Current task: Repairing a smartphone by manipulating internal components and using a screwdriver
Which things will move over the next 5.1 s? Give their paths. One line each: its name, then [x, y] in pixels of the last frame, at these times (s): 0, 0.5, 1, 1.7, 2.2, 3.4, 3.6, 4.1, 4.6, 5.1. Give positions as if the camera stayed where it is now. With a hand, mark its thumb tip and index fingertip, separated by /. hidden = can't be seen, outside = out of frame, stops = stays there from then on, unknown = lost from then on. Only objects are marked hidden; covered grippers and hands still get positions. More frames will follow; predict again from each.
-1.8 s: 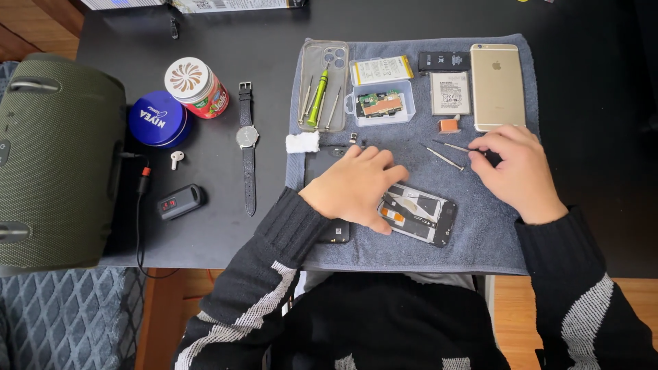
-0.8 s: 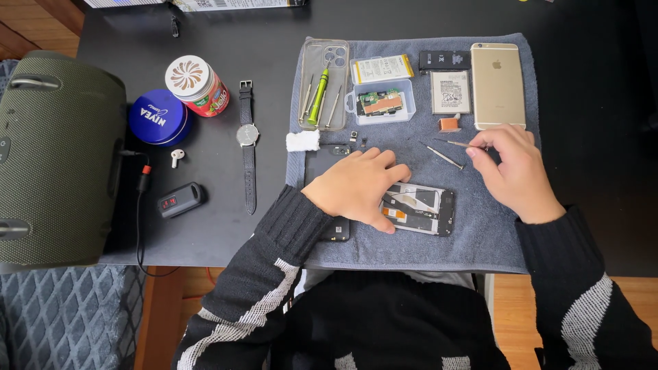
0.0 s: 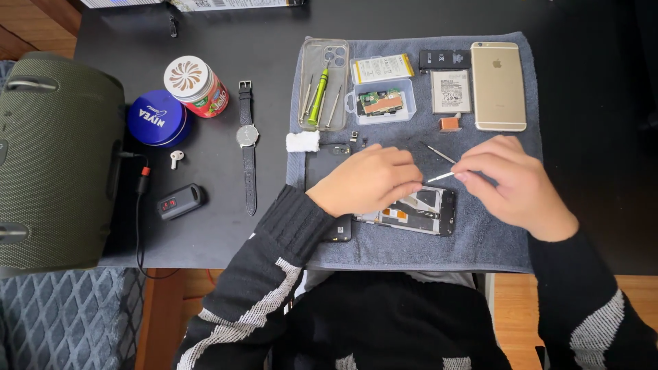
opened smartphone with exposed internals: [405, 209] [404, 207] [404, 207] [417, 208] stops
thin silver precision screwdriver: [448, 175] [464, 170] [458, 184] hidden hidden hidden hidden hidden hidden [464, 184]
left hand: [419, 188]/[414, 184] [403, 223]/[413, 178] [350, 211]/[377, 174] [380, 236]/[396, 187] [382, 237]/[399, 183] [403, 236]/[398, 185] [397, 236]/[397, 186] [397, 236]/[397, 184] [396, 236]/[397, 185] [391, 237]/[397, 185]
right hand: [459, 173]/[456, 174] [473, 173]/[462, 170] [462, 175]/[452, 172] [459, 170]/[458, 172] [459, 172]/[465, 181] [459, 172]/[471, 186] [464, 174]/[451, 172] [470, 180]/[453, 174] [462, 172]/[471, 183] [470, 179]/[463, 180]

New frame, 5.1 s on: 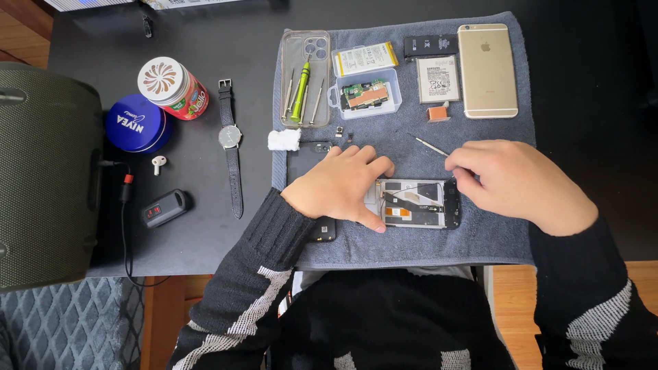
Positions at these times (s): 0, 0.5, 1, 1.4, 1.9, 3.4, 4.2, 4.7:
right hand: [460, 171]/[453, 172] [467, 173]/[464, 181] [463, 172]/[461, 181] [464, 174]/[464, 183] [458, 170]/[457, 176] [460, 175]/[452, 173] [449, 180]/[441, 183] [449, 181]/[442, 183]

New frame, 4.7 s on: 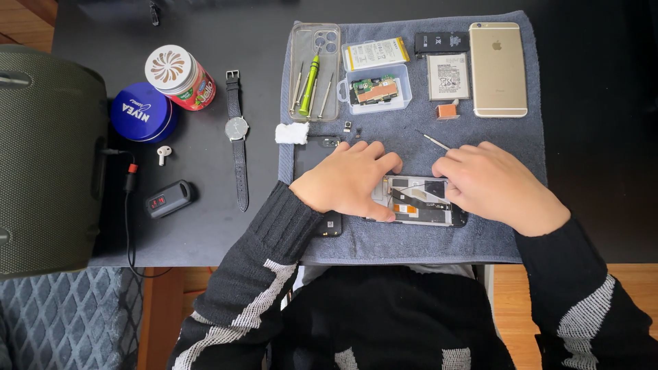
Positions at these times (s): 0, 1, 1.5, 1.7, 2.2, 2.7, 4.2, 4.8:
thin silver precision screwdriver: hidden hidden hidden hidden [461, 165] [461, 165] [485, 169] [481, 170]
left hand: [391, 222]/[394, 175] [390, 220]/[392, 175] [391, 220]/[394, 175] [390, 221]/[394, 176] [391, 222]/[394, 175] [392, 222]/[392, 177] [379, 233]/[396, 174] [378, 233]/[394, 174]
right hand: [456, 179]/[449, 181] [456, 179]/[452, 180] [461, 183]/[446, 177] [466, 181]/[451, 167] [421, 95]/[409, 84] [410, 96]/[407, 94] [499, 162]/[490, 166] [494, 164]/[486, 168]

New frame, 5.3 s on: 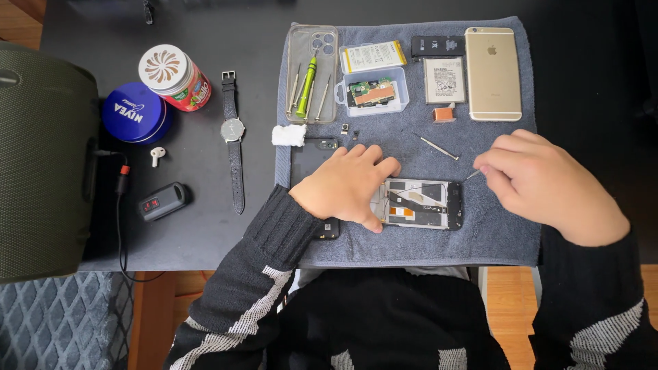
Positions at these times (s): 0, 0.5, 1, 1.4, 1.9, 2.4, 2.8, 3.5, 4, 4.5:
right hand: [489, 169]/[480, 172] [469, 175]/[456, 163] [468, 174]/[465, 172] [471, 173]/[465, 172] [472, 179]/[462, 173] [474, 174]/[468, 175] [475, 173]/[468, 173] [478, 173]/[467, 170] stops

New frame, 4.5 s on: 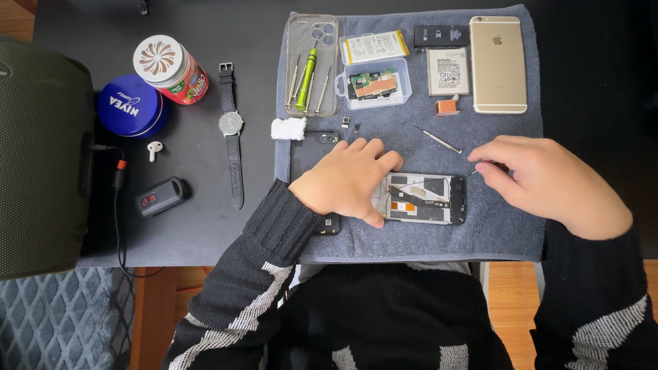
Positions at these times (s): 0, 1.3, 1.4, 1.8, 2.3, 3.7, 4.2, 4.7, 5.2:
opened smartphone with exposed internals: [415, 197] [414, 197] [414, 198] [404, 176] stops
thin silver precision screwdriver: [476, 172] [432, 75] [435, 73] [473, 139] [466, 168] [462, 173] stops
left hand: [377, 229]/[394, 169] [379, 229]/[395, 169] [379, 230]/[395, 169] [376, 211]/[380, 154] [387, 211]/[386, 152] [386, 210]/[387, 152] [419, 231]/[441, 174] [424, 229]/[444, 175] [425, 226]/[445, 175]
right hand: [484, 167]/[471, 161] [436, 67]/[426, 68] [442, 61]/[433, 61] [480, 128]/[468, 123] [469, 155]/[456, 152] [465, 165]/[452, 162] [460, 165]/[463, 172] [462, 168]/[452, 165] [465, 169]/[454, 167]

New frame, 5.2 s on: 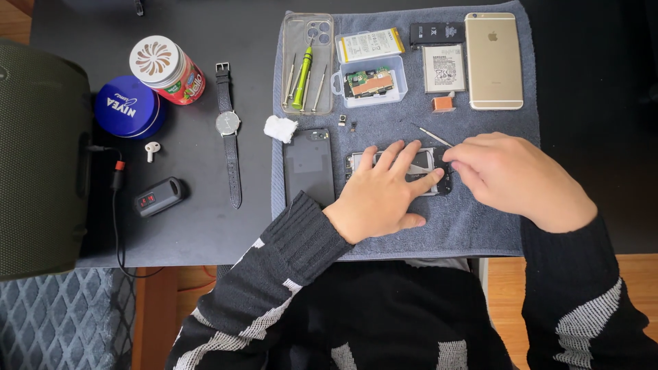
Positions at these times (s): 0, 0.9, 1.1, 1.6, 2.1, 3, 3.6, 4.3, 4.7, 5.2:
thin silver precision screwdriver: [454, 171] [455, 171] [456, 169] [456, 171] [459, 168] [459, 168] [460, 168] [462, 166] [461, 167] [471, 151]
right hand: [461, 165]/[450, 164] [458, 161]/[452, 161] [458, 169]/[448, 160] [461, 163]/[456, 163] [469, 162]/[460, 165] [466, 163]/[455, 162] [470, 164]/[454, 162] [470, 163]/[458, 157] [470, 165]/[455, 162] [475, 151]/[465, 144]

